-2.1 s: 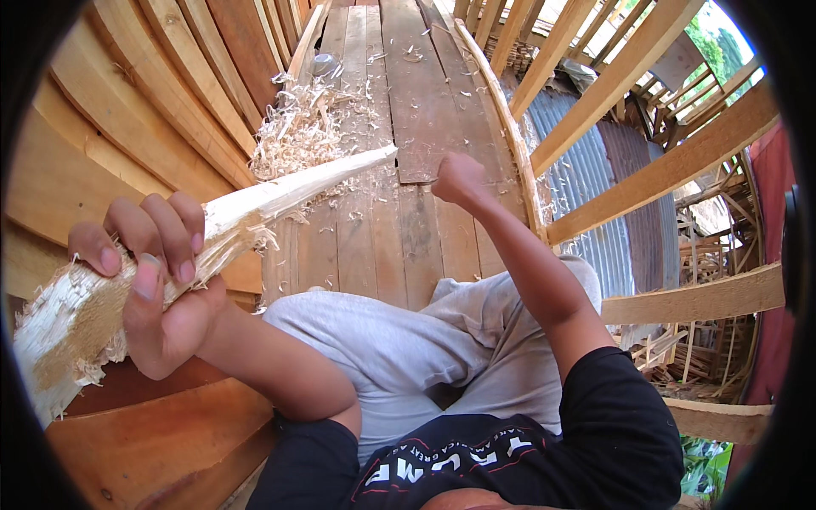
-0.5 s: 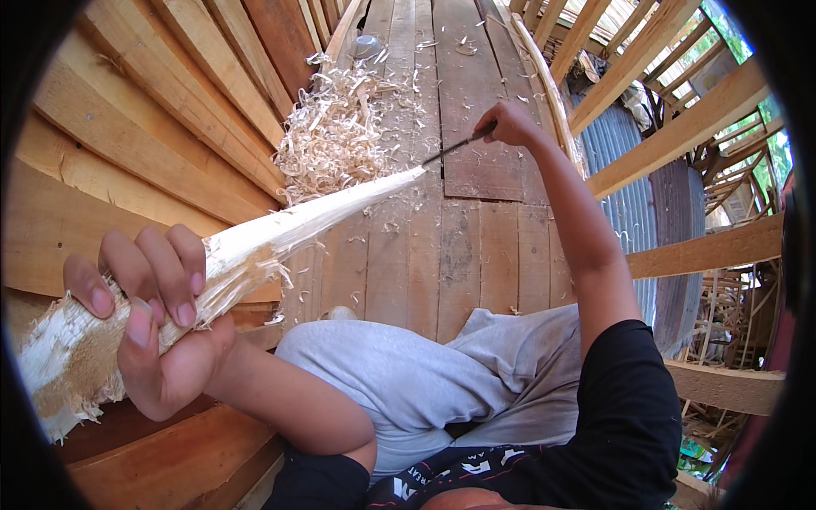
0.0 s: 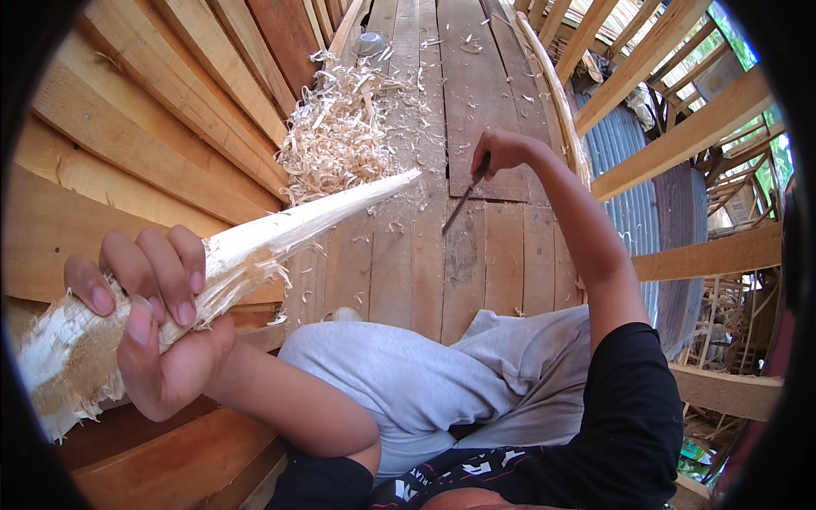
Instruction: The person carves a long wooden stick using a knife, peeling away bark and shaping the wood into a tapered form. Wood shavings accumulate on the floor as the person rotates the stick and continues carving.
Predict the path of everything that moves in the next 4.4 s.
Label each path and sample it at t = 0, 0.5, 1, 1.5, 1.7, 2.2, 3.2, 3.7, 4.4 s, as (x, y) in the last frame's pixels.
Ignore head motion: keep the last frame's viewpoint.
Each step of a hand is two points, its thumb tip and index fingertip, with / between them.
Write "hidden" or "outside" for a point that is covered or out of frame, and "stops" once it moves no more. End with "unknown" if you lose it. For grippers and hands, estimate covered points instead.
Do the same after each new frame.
long peeled wooden stick: (159, 291) (160, 280) (161, 251) (303, 187) (333, 206) (337, 209) (350, 209) (369, 222) (362, 226)
knife: (467, 194) (475, 165) (481, 119) (481, 179) (479, 187) (456, 177) (455, 193) (469, 197) (467, 197)
left hand: (141, 321)/(105, 294) (146, 301)/(110, 274) (211, 234)/(168, 203) (432, 191)/(391, 162) (446, 198)/(410, 174) (419, 207)/(384, 174) (432, 222)/(395, 186) (444, 235)/(414, 196) (433, 244)/(404, 209)
right hand: (489, 172)/(474, 165) (499, 141)/(484, 134) (500, 134)/(500, 144) (498, 202)/(495, 211) (491, 200)/(485, 226) (475, 197)/(479, 200) (481, 201)/(474, 220) (487, 204)/(483, 218) (480, 199)/(475, 217)

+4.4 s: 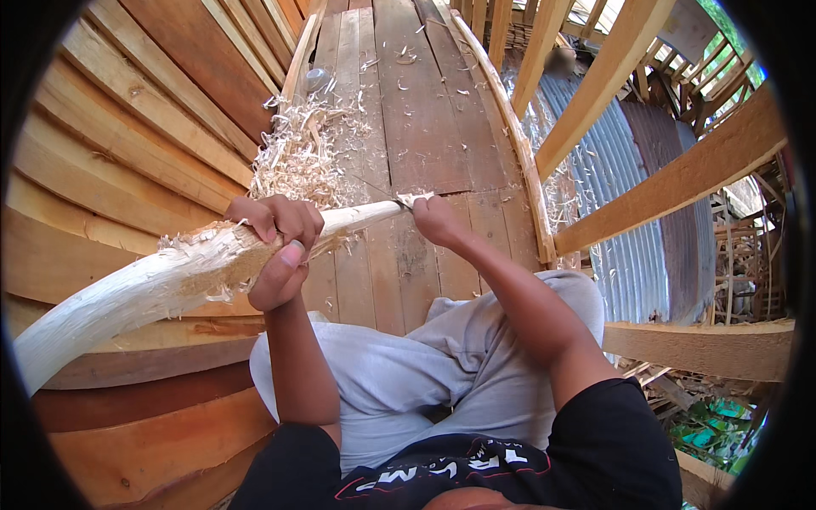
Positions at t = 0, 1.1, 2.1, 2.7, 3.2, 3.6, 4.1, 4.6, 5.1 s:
long peeled wooden stick: (240, 250) (235, 262) (239, 255) (219, 210) (224, 236) (219, 232) (221, 234) (218, 230) (214, 229)
knife: (400, 203) (388, 209) (399, 206) (388, 198) (415, 204) (413, 204) (377, 204) (379, 200) (399, 201)
left hand: (290, 252)/(264, 235) (288, 254)/(262, 237) (285, 265)/(257, 248) (216, 218)/(242, 184) (246, 221)/(253, 222) (236, 219)/(245, 224) (246, 214)/(254, 223) (236, 197)/(246, 216) (235, 197)/(244, 205)
right hand: (409, 202)/(415, 219) (413, 200)/(420, 216) (416, 205)/(425, 217) (418, 201)/(421, 212) (427, 208)/(434, 217) (424, 213)/(427, 220) (409, 208)/(414, 219) (402, 204)/(408, 223) (413, 205)/(421, 216)

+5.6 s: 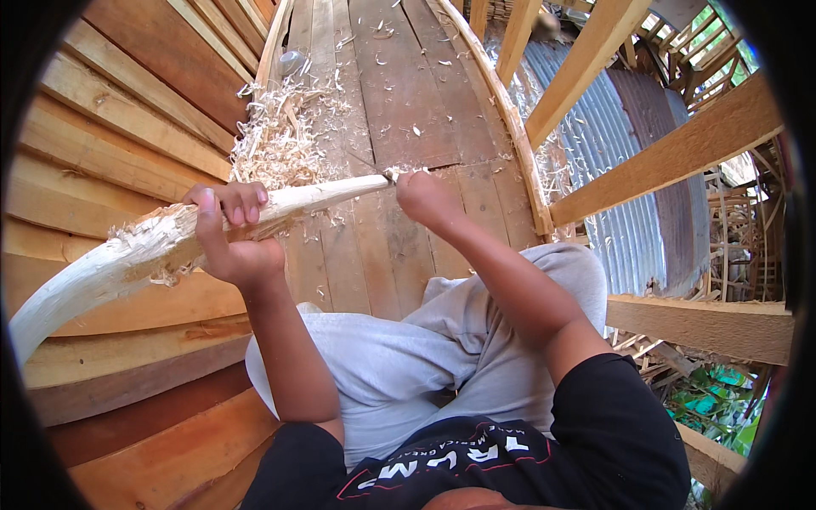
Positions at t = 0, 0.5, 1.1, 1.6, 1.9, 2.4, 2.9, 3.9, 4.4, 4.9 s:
long peeled wooden stick: (185, 232) (192, 237) (199, 240) (202, 257) (203, 246) (189, 233) (188, 229) (188, 229) (206, 229) (180, 219)
knife: (384, 173) (373, 183) (413, 178) (370, 181) (425, 181) (373, 181) (393, 176) (398, 177) (366, 180) (402, 176)
left hand: (204, 198)/(215, 211) (214, 204)/(226, 213) (225, 226)/(228, 224) (233, 241)/(234, 239) (229, 233)/(234, 231) (204, 210)/(216, 217) (203, 192)/(215, 206) (203, 194)/(213, 198) (237, 190)/(237, 202) (212, 215)/(213, 181)
right hand: (402, 177)/(408, 193) (410, 180)/(417, 192) (423, 185)/(428, 192) (411, 187)/(417, 194) (429, 194)/(436, 197) (406, 184)/(411, 197) (406, 177)/(415, 187) (410, 172)/(415, 187) (392, 182)/(401, 197) (416, 182)/(423, 188)

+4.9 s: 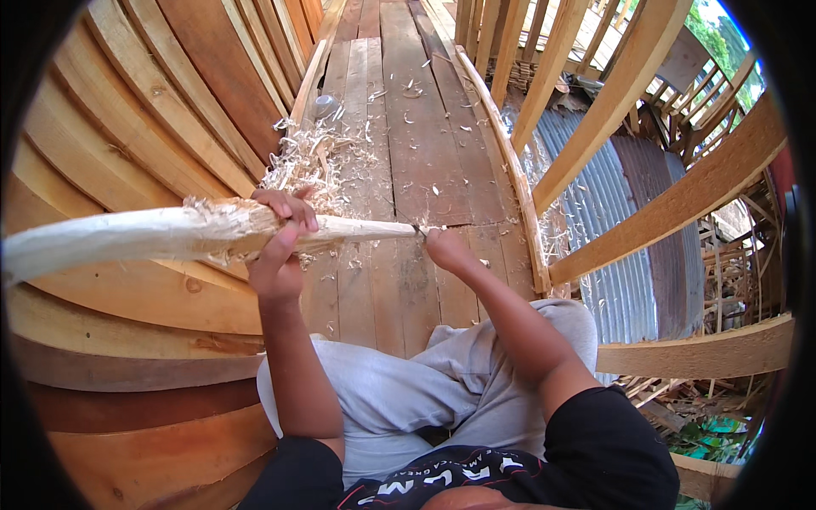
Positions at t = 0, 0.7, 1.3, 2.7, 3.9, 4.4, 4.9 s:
long peeled wooden stick: (242, 227) (249, 273) (241, 269) (205, 253) (236, 263) (239, 275) (228, 260)
knife: (418, 229) (423, 232) (423, 232) (372, 230) (422, 227) (419, 232) (403, 229)
left hand: (277, 230)/(277, 201) (294, 283)/(284, 248) (265, 279)/(262, 249) (212, 248)/(214, 233) (263, 268)/(254, 237) (277, 276)/(265, 242) (251, 267)/(242, 240)
right hand: (431, 236)/(435, 242) (435, 233)/(435, 245) (426, 236)/(431, 246) (405, 231)/(409, 249) (432, 235)/(434, 242) (428, 236)/(433, 244) (422, 233)/(427, 248)

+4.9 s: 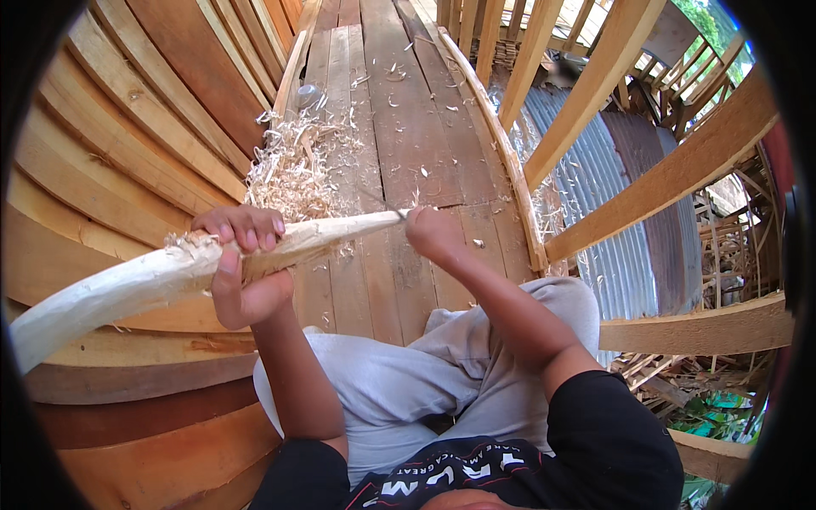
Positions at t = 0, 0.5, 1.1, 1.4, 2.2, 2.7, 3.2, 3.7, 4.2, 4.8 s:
long peeled wooden stick: (210, 256) (214, 252) (214, 256) (212, 255) (205, 261) (184, 280) (186, 271) (214, 227) (182, 261) (170, 282)
knife: (395, 212) (385, 211) (424, 212) (421, 208) (417, 199) (420, 204) (424, 194) (422, 213) (423, 217) (413, 204)
left hand: (233, 261)/(224, 234) (236, 253)/(229, 228) (240, 264)/(231, 236) (240, 263)/(230, 234) (230, 271)/(223, 239) (202, 295)/(198, 261) (203, 283)/(194, 245) (259, 204)/(247, 192) (206, 218)/(202, 225) (192, 233)/(195, 245)
right hand: (415, 215)/(420, 230) (409, 214)/(413, 231) (434, 207)/(439, 220) (437, 205)/(443, 219) (430, 202)/(434, 225) (424, 204)/(443, 222) (427, 201)/(444, 223) (424, 212)/(439, 235) (421, 209)/(441, 234) (419, 207)/(442, 229)

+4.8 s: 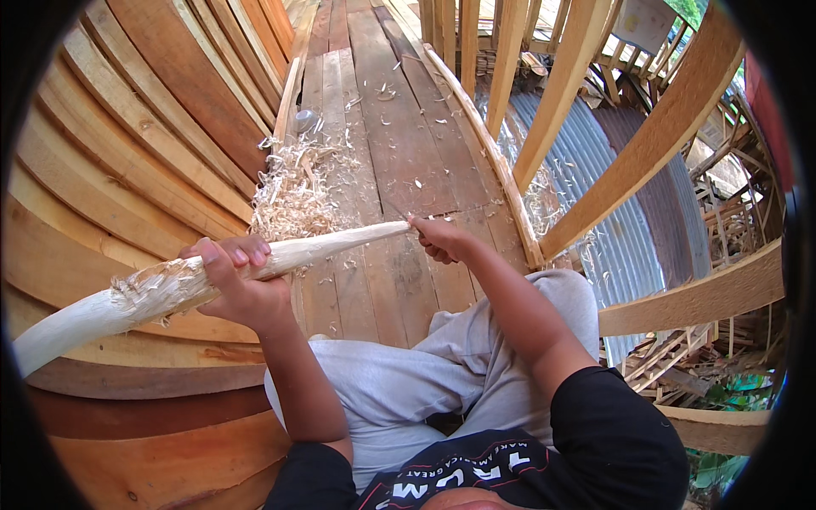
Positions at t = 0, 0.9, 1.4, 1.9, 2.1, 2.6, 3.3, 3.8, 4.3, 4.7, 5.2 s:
long peeled wooden stick: (185, 282) (180, 294) (185, 307) (163, 311) (164, 303) (171, 301) (169, 382) (124, 402) (125, 381) (137, 385) (137, 391)
knife: (405, 217) (419, 201) (407, 207) (417, 193) (419, 188) (439, 195) (453, 176) (336, 145) (475, 214) (414, 261) (406, 284)
left hand: (204, 240)/(207, 252) (193, 249)/(189, 257) (201, 258)/(196, 264) (169, 271)/(178, 279) (174, 262)/(188, 271) (183, 257)/(203, 275) (132, 354)/(140, 355) (117, 359)/(116, 360) (115, 347)/(122, 348) (104, 364)/(119, 366) (101, 373)/(123, 380)
right hand: (412, 219)/(435, 237) (421, 201)/(441, 225) (416, 210)/(431, 237) (420, 198)/(442, 225) (424, 194)/(444, 221) (440, 187)/(457, 213) (458, 173)/(455, 201) (339, 159)/(368, 170) (457, 233)/(463, 234) (416, 261)/(420, 259) (409, 277)/(411, 269)

